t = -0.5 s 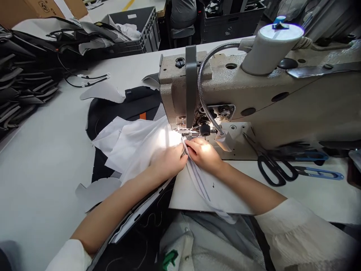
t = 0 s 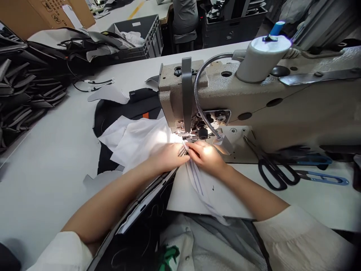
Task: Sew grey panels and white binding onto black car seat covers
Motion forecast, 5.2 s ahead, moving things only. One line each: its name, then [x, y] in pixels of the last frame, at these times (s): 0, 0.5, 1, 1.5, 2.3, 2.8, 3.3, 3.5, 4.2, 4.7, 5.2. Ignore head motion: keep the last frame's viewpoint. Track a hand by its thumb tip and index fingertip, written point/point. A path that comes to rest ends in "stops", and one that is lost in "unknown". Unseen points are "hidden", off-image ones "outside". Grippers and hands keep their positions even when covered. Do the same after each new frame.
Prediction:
black seat cover with orange stripe and white lining: [135, 149] [141, 157] [139, 155] [143, 151] [143, 149] [130, 158] [116, 172] [113, 171] [108, 170] [108, 170] [102, 171]
white binding strip: [200, 184] [201, 188] [200, 185] [207, 186] [204, 181] [204, 181] [185, 186] [178, 182] [178, 181] [177, 184] [175, 186]
black-handled scissors: [271, 166] [271, 166] [271, 166] [271, 166] [267, 161] [249, 176] [201, 168] [193, 168] [185, 162] [181, 162] [180, 163]
left hand: [185, 156]/[184, 156] [182, 180]/[178, 170] [179, 155]/[179, 152] [182, 148]/[182, 147] [181, 148]/[182, 149] [168, 157]/[165, 161] [164, 158]/[167, 162] [157, 149]/[157, 153] [147, 146]/[153, 147] [146, 147]/[153, 143] [138, 145]/[145, 145]
right hand: [189, 150]/[186, 145] [189, 151]/[188, 149] [188, 147]/[185, 146] [190, 148]/[186, 143] [267, 176]/[267, 160] [256, 181]/[250, 163] [204, 172]/[197, 157] [195, 169]/[186, 158] [186, 162]/[177, 152] [183, 163]/[174, 154] [185, 161]/[174, 151]

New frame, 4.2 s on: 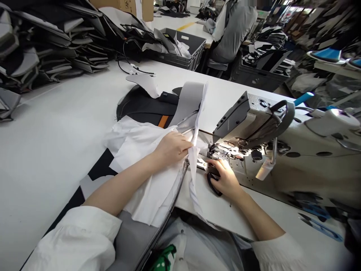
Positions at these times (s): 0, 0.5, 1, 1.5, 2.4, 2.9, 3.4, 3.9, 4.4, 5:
black seat cover with orange stripe and white lining: [147, 154] [145, 155] [147, 154] [151, 155] [125, 168] [120, 184] [106, 164] [124, 164] [131, 161] [131, 159]
white binding strip: [193, 188] [191, 190] [193, 192] [193, 192] [190, 202] hidden hidden hidden hidden hidden
black-handled scissors: [210, 173] [207, 172] [206, 173] [205, 175] [272, 202] stops
left hand: [191, 148]/[192, 150] [189, 148]/[192, 146] [188, 144]/[190, 146] [190, 147]/[190, 147] [142, 147]/[144, 143] [168, 171]/[168, 165] [178, 168]/[183, 144] [187, 219]/[203, 187] [184, 233]/[199, 208] [165, 237]/[166, 236]
right hand: [210, 173]/[206, 162] [207, 174]/[202, 162] [210, 172]/[203, 160] [208, 173]/[199, 163] [206, 185]/[196, 180] [192, 167]/[184, 162] unknown

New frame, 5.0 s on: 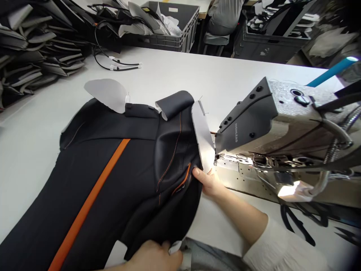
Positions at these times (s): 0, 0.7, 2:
black seat cover with orange stripe and white lining: [116, 184] [99, 202] outside
left hand: [167, 268]/[170, 263] outside/[183, 260] unknown
right hand: [193, 168]/[187, 154] [190, 155]/[188, 150] [156, 213]/[142, 201]

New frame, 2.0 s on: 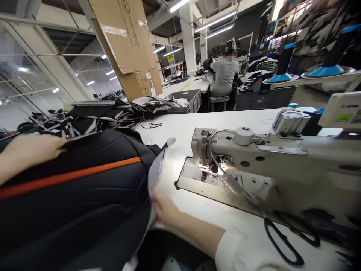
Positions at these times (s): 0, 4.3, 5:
black seat cover with orange stripe and grey panels: hidden [143, 167] [136, 174]
left hand: [77, 138]/[64, 148] [132, 178]/[131, 170] [168, 167]/[169, 157]
right hand: [156, 207]/[149, 196] [156, 200]/[153, 208] [162, 226]/[157, 222]

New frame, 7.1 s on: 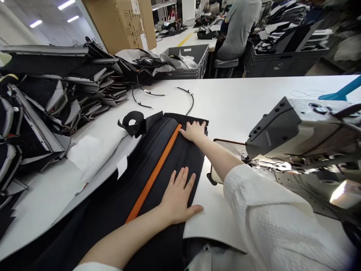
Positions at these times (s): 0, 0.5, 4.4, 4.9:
black seat cover with orange stripe and grey panels: [144, 184] [150, 184] [181, 215] [203, 260]
left hand: [204, 208]/[195, 173] [218, 184]/[216, 166] unknown
right hand: [179, 125]/[186, 121] [169, 169]/[168, 151] [209, 206]/[194, 205] outside/[213, 250]

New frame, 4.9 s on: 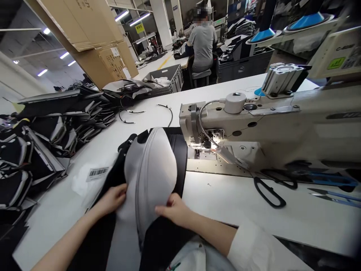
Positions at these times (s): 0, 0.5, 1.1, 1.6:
black seat cover with orange stripe and grey panels: [138, 203] [135, 201] [146, 178] [150, 184]
right hand: [157, 205]/[152, 203] [153, 194]/[151, 195] [175, 209]/[163, 198] [173, 230]/[169, 223]

